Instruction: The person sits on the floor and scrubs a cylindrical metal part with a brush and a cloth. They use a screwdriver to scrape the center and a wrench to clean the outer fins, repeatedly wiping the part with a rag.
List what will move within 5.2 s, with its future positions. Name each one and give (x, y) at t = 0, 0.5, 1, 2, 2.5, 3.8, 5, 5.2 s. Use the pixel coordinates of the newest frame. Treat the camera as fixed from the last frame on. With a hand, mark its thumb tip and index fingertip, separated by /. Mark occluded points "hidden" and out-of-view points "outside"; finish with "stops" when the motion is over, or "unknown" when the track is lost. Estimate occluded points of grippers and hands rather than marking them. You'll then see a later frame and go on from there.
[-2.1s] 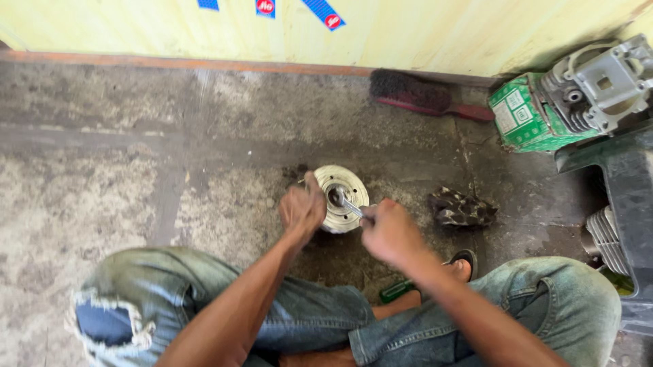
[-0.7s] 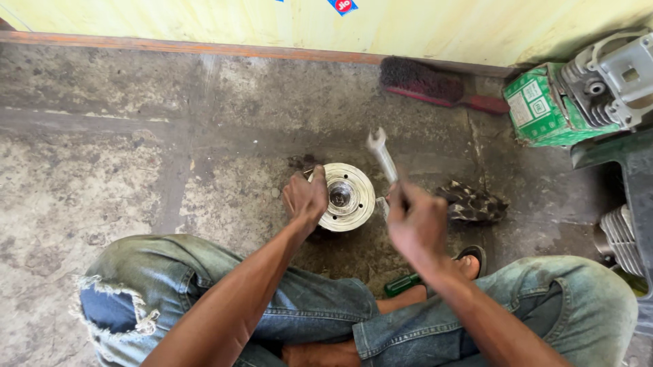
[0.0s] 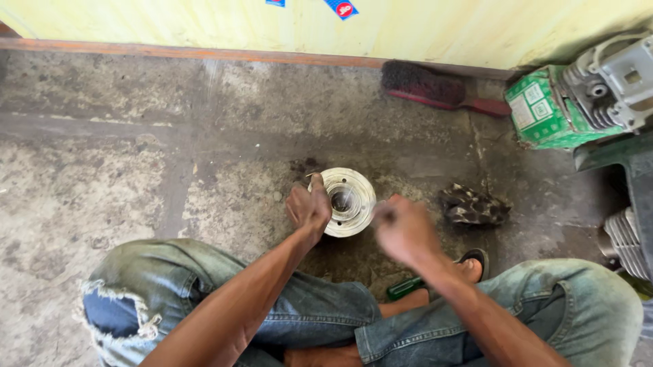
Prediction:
silver wrench: (367, 209) (364, 213) (361, 217) (380, 177) (376, 172) (434, 178) (420, 195) (420, 195)
small flat metal scraper blade: (385, 212) (385, 212) (385, 212) (385, 212) (385, 212) (385, 212) (354, 202) (350, 204)
left hand: (316, 174)/(314, 199) (317, 173)/(310, 192) (318, 168)/(311, 184) (314, 169)/(295, 179) (309, 169)/(292, 178) (322, 161)/(306, 178) (350, 173)/(329, 181) (351, 170)/(328, 170)
right hand: (383, 216)/(370, 210) (375, 222)/(368, 216) (368, 230)/(364, 224) (389, 205)/(390, 213) (391, 198)/(385, 186) (432, 187)/(438, 168) (367, 209)/(373, 206) (366, 218)/(370, 214)

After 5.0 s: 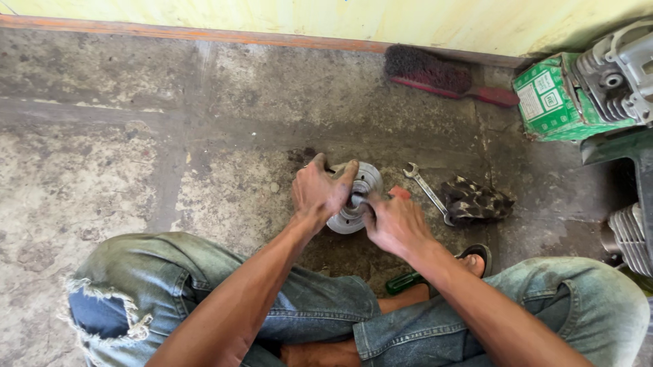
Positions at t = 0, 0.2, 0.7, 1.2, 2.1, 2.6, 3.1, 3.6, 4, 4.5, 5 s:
round finned metal cylinder head: (350, 197) (350, 199) (342, 183) (341, 182) (342, 184) (342, 180) (342, 183) (342, 180) (340, 179) stops
small flat metal scraper blade: (360, 201) (356, 203) (353, 192) (349, 189) (356, 188) (351, 192) (343, 192) (346, 185) (341, 183) (339, 180) (348, 176)
left hand: (354, 167)/(332, 175) (355, 164)/(331, 164) (358, 160)/(332, 157) (354, 161)/(329, 157) (357, 162)/(332, 158) (355, 160)/(329, 153) (354, 158)/(327, 154) (351, 156)/(325, 152) (348, 154)/(323, 152) (338, 149)/(316, 158) (340, 154)/(317, 156)
right hand: (371, 205)/(377, 202) (370, 214)/(374, 209) (360, 205)/(365, 201) (354, 201)/(358, 197) (359, 203)/(366, 198) (350, 209)/(354, 206) (355, 208)/(356, 200) (358, 194)/(358, 186) (349, 194)/(350, 188) (351, 190)/(349, 184) (351, 193)/(355, 187)

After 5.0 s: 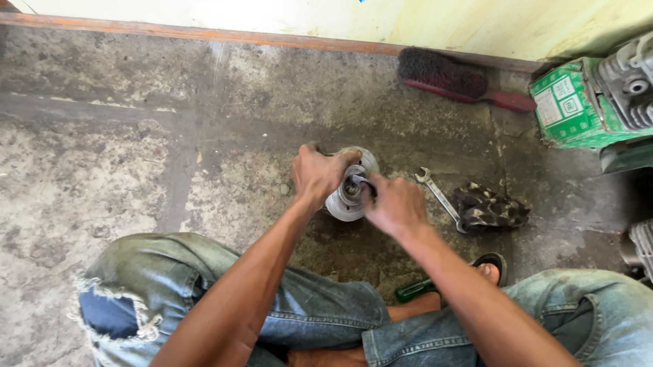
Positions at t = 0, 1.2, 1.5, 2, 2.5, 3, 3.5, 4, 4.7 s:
round finned metal cylinder head: (348, 183) (340, 208) (350, 196) (346, 198) (347, 199) (348, 201) stops
small flat metal scraper blade: (360, 179) (351, 210) (361, 193) (365, 202) hidden hidden hidden (373, 198) (369, 203)
left hand: (352, 156)/(328, 158) (360, 173)/(335, 155) (356, 176)/(343, 153) (344, 170)/(348, 167) (353, 168)/(346, 169) (355, 171)/(349, 178) (362, 172)/(349, 166) stops
right hand: (362, 197)/(366, 190) (359, 215)/(360, 211) (368, 201)/(377, 202) (367, 210)/(376, 212) (369, 217)/(379, 215) (373, 222)/(385, 221) (378, 212)/(389, 209) (369, 214)/(383, 213) (374, 216)/(386, 214)

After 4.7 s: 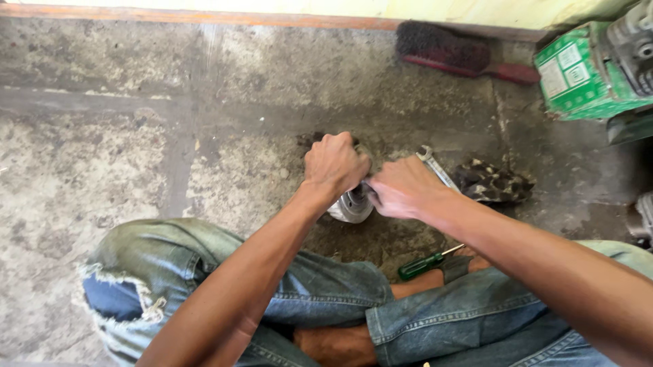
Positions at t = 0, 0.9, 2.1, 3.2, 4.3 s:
left hand: (361, 152)/(349, 151) (344, 152)/(339, 145) (348, 157)/(345, 146) (352, 161)/(358, 150) (367, 155)/(368, 144)
right hand: (372, 198)/(384, 195) (358, 196)/(364, 205) (357, 194)/(361, 199) (358, 204)/(362, 203) (363, 202)/(368, 202)

